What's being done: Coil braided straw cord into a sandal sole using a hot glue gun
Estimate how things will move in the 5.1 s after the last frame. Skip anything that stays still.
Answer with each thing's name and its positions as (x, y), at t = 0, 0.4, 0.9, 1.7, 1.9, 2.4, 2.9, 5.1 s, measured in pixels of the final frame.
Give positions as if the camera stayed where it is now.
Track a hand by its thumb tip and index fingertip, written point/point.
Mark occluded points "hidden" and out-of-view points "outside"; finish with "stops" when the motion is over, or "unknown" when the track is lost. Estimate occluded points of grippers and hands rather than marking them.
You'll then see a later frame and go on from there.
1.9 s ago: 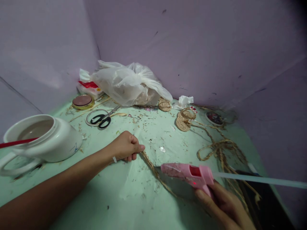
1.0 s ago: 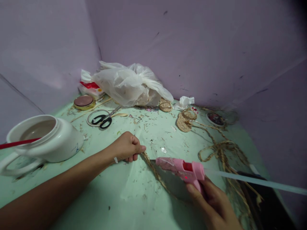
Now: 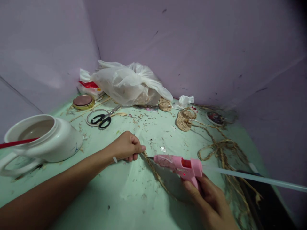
pink hot glue gun: (183, 167) (185, 170) (186, 170) (187, 171) (187, 171) (187, 170) (189, 169) (176, 177)
braided straw cord with coiled end: (150, 164) (151, 164) (151, 164) (151, 164) (151, 164) (153, 165) (149, 156) hidden
left hand: (147, 148)/(139, 156) (147, 149)/(139, 155) (146, 148)/(139, 156) (147, 149)/(139, 156) (148, 149)/(138, 156) (150, 150)/(138, 155) (141, 131)/(127, 144) (226, 160)/(227, 163)
right hand: (184, 180)/(180, 174) (187, 184)/(184, 175) (186, 186)/(181, 177) (189, 186)/(187, 179) (189, 184)/(184, 178) (190, 181)/(182, 177) (194, 181)/(180, 172) (183, 188)/(175, 188)

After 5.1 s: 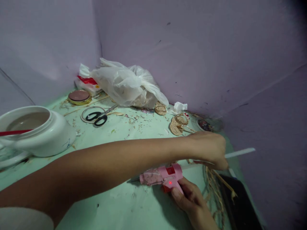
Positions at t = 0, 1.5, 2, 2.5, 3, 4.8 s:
pink hot glue gun: (166, 177) (184, 156) (175, 149) (176, 157) (182, 164) hidden
left hand: (210, 163)/(211, 166) (156, 95)/(150, 103) (194, 171)/(182, 165) (188, 178)/(180, 176) (194, 189)/(181, 187) (170, 175)/(166, 178)
right hand: (172, 187)/(164, 188) (183, 170)/(178, 166) (175, 175)/(177, 153) (213, 177)/(208, 169) (213, 177)/(207, 188) unknown

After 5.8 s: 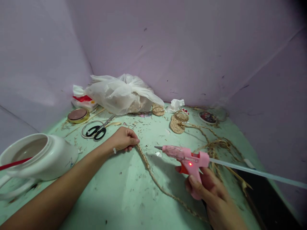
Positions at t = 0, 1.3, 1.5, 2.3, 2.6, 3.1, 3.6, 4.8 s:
pink hot glue gun: (189, 159) (170, 138) stops
braided straw cord with coiled end: (143, 157) (138, 166) (138, 172) (142, 168) (143, 170) (143, 170) (143, 170) (148, 168)
left hand: (139, 142)/(136, 143) (135, 150)/(129, 151) (137, 154)/(134, 154) (142, 173)/(133, 181) (143, 175)/(136, 180) (142, 175)/(136, 179) (143, 175)/(136, 181) (138, 187)/(136, 191)
right hand: (189, 174)/(185, 167) (165, 190)/(156, 190) (155, 188)/(150, 191) (148, 193)/(147, 194) (146, 197)/(146, 200) (149, 187)/(148, 188) (148, 179)/(146, 180) (157, 181)/(153, 184)

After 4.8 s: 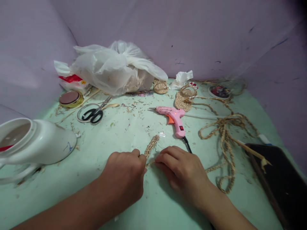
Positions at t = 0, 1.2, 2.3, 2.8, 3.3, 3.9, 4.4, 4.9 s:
braided straw cord with coiled end: (150, 149) (152, 156) (142, 161) (148, 160) (151, 157) (156, 156) (158, 156) (160, 157)
left hand: (141, 167)/(139, 170) (136, 167)/(136, 170) (137, 167)/(138, 162) (142, 162)/(141, 166) (144, 164)/(146, 164) (148, 160)/(147, 164) (148, 161)/(146, 166) (150, 162)/(146, 168)
right hand: (160, 161)/(156, 164) (157, 157)/(165, 157) (151, 160)/(146, 157) (155, 160)/(149, 156) (157, 162)/(150, 157) (163, 161)/(157, 153) (169, 169)/(168, 172) (174, 167)/(172, 168)

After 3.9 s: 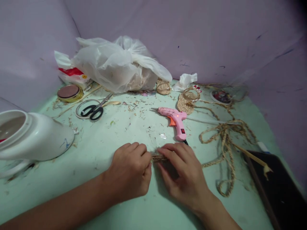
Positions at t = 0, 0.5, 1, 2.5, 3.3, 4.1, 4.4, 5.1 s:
braided straw cord with coiled end: (156, 158) (159, 158) (161, 160) (158, 162) (147, 166) (142, 167) (142, 167) (153, 168)
left hand: (148, 162)/(146, 165) (147, 163)/(146, 167) (149, 163)/(145, 169) (143, 169)/(146, 166) (145, 170)/(146, 164) (84, 108)/(77, 132) (131, 144)/(124, 154) (165, 192)/(142, 195)
right hand: (163, 163)/(158, 155) (170, 172)/(168, 175) (174, 170)/(172, 171) (167, 162)/(164, 156) (155, 170)/(149, 168) (156, 168)/(148, 169) (157, 169)/(149, 168) (150, 200)/(145, 199)

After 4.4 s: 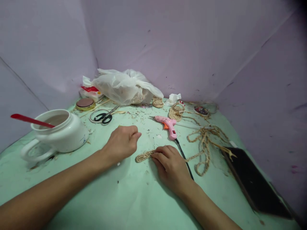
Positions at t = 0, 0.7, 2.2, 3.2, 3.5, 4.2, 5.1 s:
pink hot glue gun: (169, 125) (169, 125) (169, 125) (169, 125) (169, 125) (168, 123) (198, 135)
braided straw cord with coiled end: (145, 156) (154, 148) (145, 154) (146, 152) (152, 152) (147, 144) (144, 135)
left hand: (138, 134)/(134, 141) (163, 158)/(147, 169) (138, 161)/(138, 161) (138, 162)/(138, 163) (140, 163)/(140, 163) (140, 151)/(139, 154) (138, 144)/(139, 148)
right hand: (157, 157)/(151, 157) (154, 167)/(150, 165) (161, 157)/(153, 149) (150, 157)/(142, 157) (171, 152)/(166, 143) (166, 131)/(171, 134) (185, 143)/(181, 140)

